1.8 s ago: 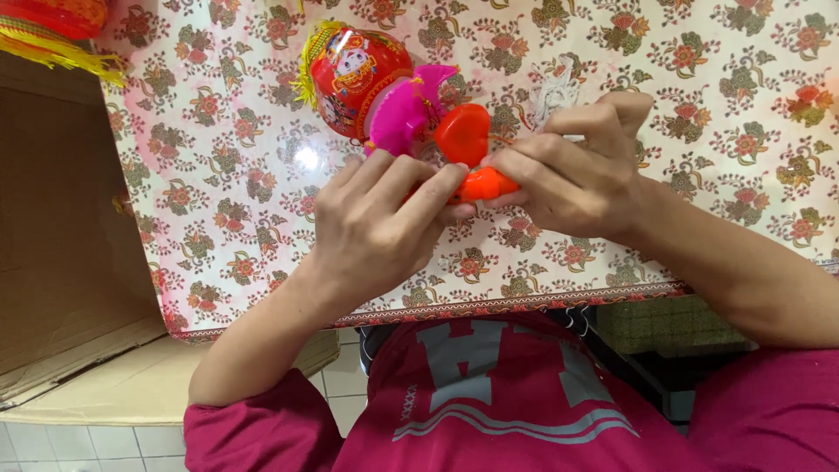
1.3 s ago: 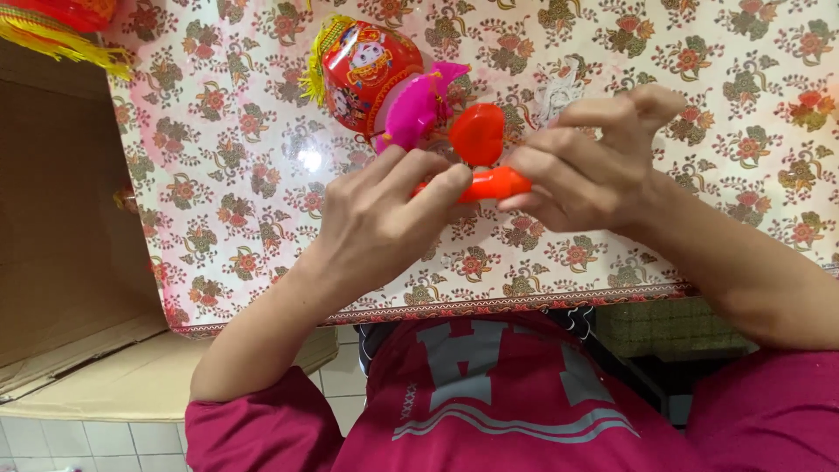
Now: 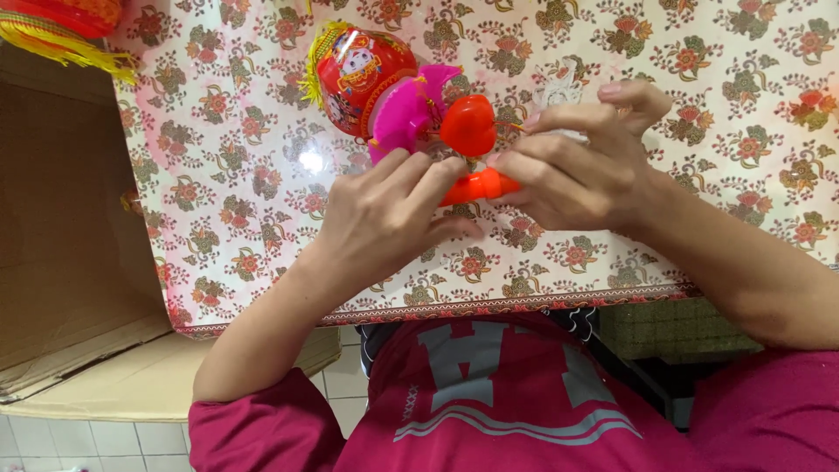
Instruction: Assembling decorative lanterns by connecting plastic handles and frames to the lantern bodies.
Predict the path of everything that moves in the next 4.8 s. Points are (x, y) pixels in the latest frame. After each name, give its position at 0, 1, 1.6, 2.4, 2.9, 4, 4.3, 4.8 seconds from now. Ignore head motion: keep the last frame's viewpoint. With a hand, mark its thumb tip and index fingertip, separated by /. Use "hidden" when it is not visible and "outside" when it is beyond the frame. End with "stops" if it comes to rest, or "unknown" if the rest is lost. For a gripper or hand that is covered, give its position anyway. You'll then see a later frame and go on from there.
orange plastic handle tube: (459, 191) (459, 182) (448, 183) (467, 186) (431, 166) (380, 137) (391, 155) (416, 156)
orange handle cap: (499, 182) (499, 177) (510, 158) (527, 138) (527, 138) (527, 138) (527, 138) (527, 157)
blue and white battery: hidden hidden (471, 172) (499, 176) hidden (459, 196) stops
blue and white battery: hidden hidden hidden hidden hidden (499, 160) (452, 212) (458, 206)
left hand: (488, 212)/(457, 168) (479, 198)/(448, 168) (447, 184)/(436, 178) (467, 191)/(466, 169) (445, 175)/(445, 141) (408, 159)/(379, 116) (419, 170)/(374, 133) (433, 158)/(435, 123)
right hand: (491, 189)/(502, 164) (488, 183)/(498, 157) (504, 146)/(509, 145) (510, 156)/(499, 175) (466, 186)/(459, 176) (510, 162)/(511, 153) (471, 219)/(470, 213) (535, 164)/(507, 154)

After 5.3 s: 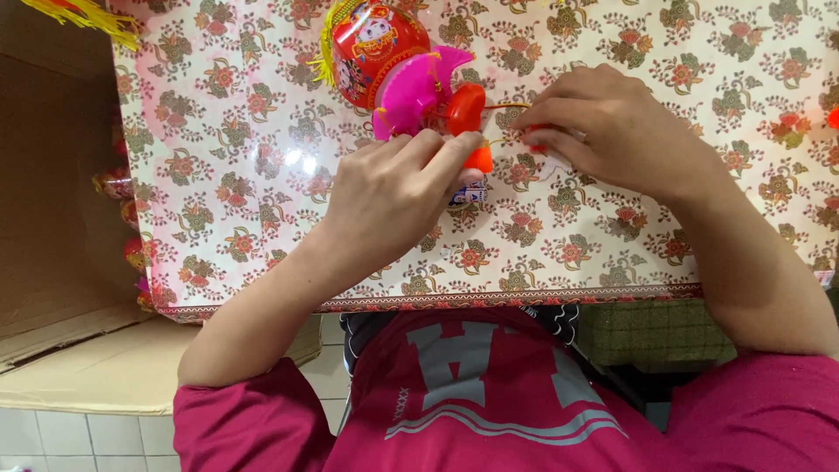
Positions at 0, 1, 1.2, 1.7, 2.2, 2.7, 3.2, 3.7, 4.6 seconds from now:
orange plastic handle tube: (469, 157) (477, 156) (477, 164) (458, 176) (461, 162) (468, 158) (468, 161) (468, 160) (478, 152)
orange handle cap: (536, 139) (515, 149) (512, 160) (515, 168) (521, 155) (525, 151) (522, 155) (525, 154) (546, 148)
left hand: (480, 167)/(472, 141) (480, 170)/(478, 134) (469, 170)/(476, 149) (486, 203)/(472, 154) (472, 170)/(429, 159) (475, 171)/(441, 159) (475, 172)/(444, 155) (473, 172)/(452, 146) (489, 195)/(450, 136)
right hand: (531, 136)/(519, 124) (510, 165)/(512, 133) (505, 168)/(509, 142) (509, 175)/(507, 156) (512, 161)/(516, 139) (523, 160)/(522, 134) (522, 162)/(520, 136) (518, 170)/(522, 135) (558, 169)/(542, 125)

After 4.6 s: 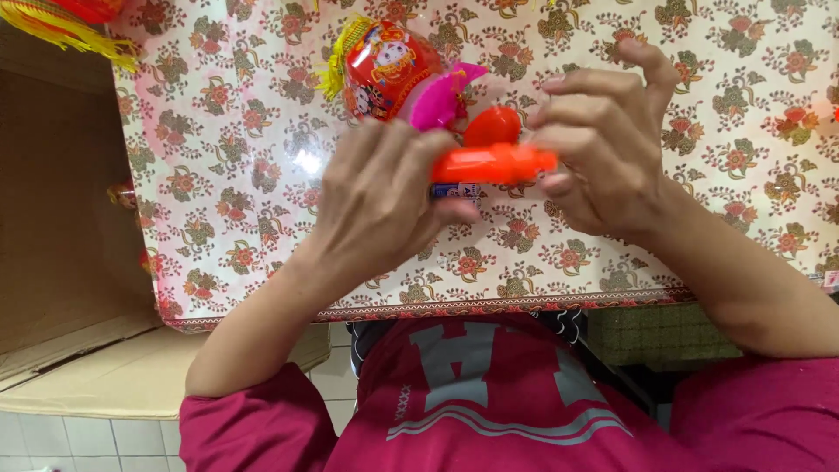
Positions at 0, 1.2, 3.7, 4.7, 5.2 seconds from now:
round red lantern with pink top: (397, 76) (543, 91) outside outside outside
orange plastic handle tube: (465, 165) (348, 27) outside outside outside
orange handle cap: (531, 161) outside hidden hidden hidden
left hand: (477, 208)/(438, 150) outside outside unknown
right hand: (546, 181)/(531, 134) (554, 169)/(639, 26) outside outside outside

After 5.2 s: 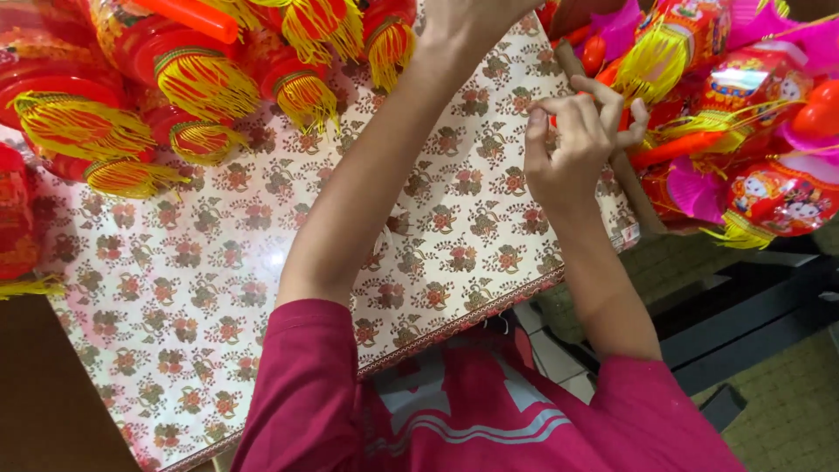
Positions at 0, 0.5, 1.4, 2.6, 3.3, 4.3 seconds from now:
large red cylindrical lantern: hidden (498, 110) (81, 334) (87, 311) stops
orange plastic handle tube: hidden hidden (341, 184) (347, 246) (331, 250) (333, 237)
right hand: (538, 110)/(531, 114) (553, 89)/(677, 90) (347, 191)/(314, 172) (339, 242)/(371, 259) (331, 267)/(351, 232) (336, 245)/(336, 221)

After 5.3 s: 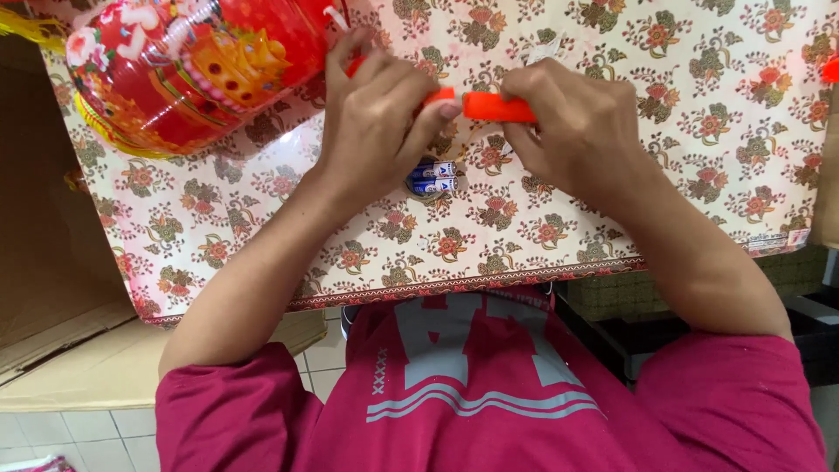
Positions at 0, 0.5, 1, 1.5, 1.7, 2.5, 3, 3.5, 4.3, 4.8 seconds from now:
blue and white battery: (433, 170) (433, 170) (433, 170) (441, 156) (542, 82) (450, 82) hidden hidden hidden hidden
blue and white battery: (433, 185) (433, 185) (433, 185) (433, 185) (433, 185) (433, 185) (426, 182) (520, 105) (437, 113) (456, 111)
orange plastic handle tube: (501, 108) (484, 145) (394, 115) (443, 90) (445, 87) (432, 80) (449, 107) (455, 105) (446, 115) (574, 56)
orange handle cap: (440, 97) (449, 153) stops
left hand: (457, 97)/(439, 103) (501, 163)/(496, 87) (418, 170)/(403, 100) (464, 103)/(440, 75) (463, 103)/(443, 76) (432, 91)/(435, 67) (445, 116)/(454, 90) (471, 122)/(460, 84) (458, 124)/(470, 100) (467, 158)/(459, 101)
right hand: (505, 99)/(514, 92) (473, 153)/(498, 122) (455, 165)/(448, 144) (470, 150)/(465, 145) (582, 92)/(591, 85) (511, 126)/(511, 101) (445, 176)/(440, 169) (543, 137)/(547, 113) (483, 147)/(509, 74) (562, 75)/(607, 36)

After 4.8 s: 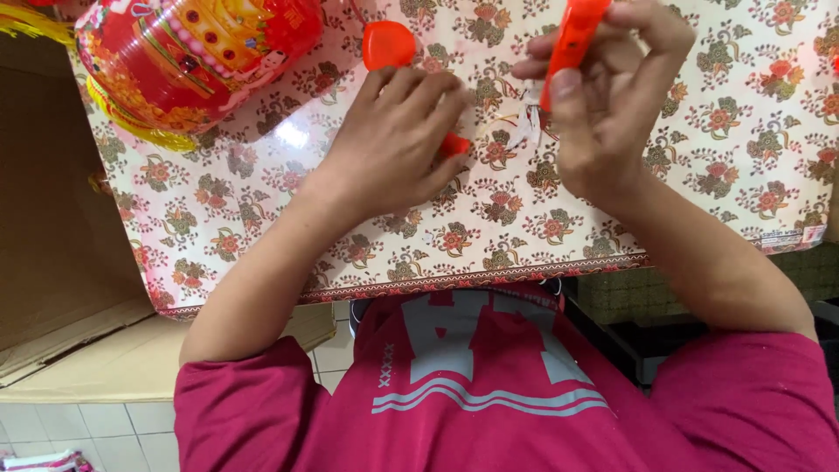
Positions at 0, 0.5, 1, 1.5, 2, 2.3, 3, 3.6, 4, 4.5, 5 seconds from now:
orange plastic handle tube: (572, 46) (510, 108) (493, 94) (503, 114) (495, 112) (487, 122) (492, 111) (494, 104) (482, 117) (483, 120) (475, 125)
orange handle cap: (454, 144) (448, 102) (441, 95) (448, 113) (453, 112) (455, 113) (445, 98) (438, 92) (447, 107) (448, 106) hidden
left hand: (470, 152)/(461, 96) (471, 120)/(460, 83) (465, 107)/(453, 76) (457, 111)/(465, 91) (462, 110)/(463, 89) (469, 110)/(467, 88) (456, 115)/(446, 81) (453, 109)/(440, 76) (456, 120)/(456, 88) (456, 123)/(452, 86) (475, 140)/(459, 103)
right hand: (560, 65)/(603, 25) (545, 111)/(526, 93) (514, 94)/(506, 100) (522, 102)/(494, 94) (484, 127)/(491, 84) (501, 107)/(481, 90) (493, 117)/(491, 100) (474, 134)/(486, 91) (498, 115)/(485, 128) (483, 131)/(477, 123) (476, 140)/(473, 109)

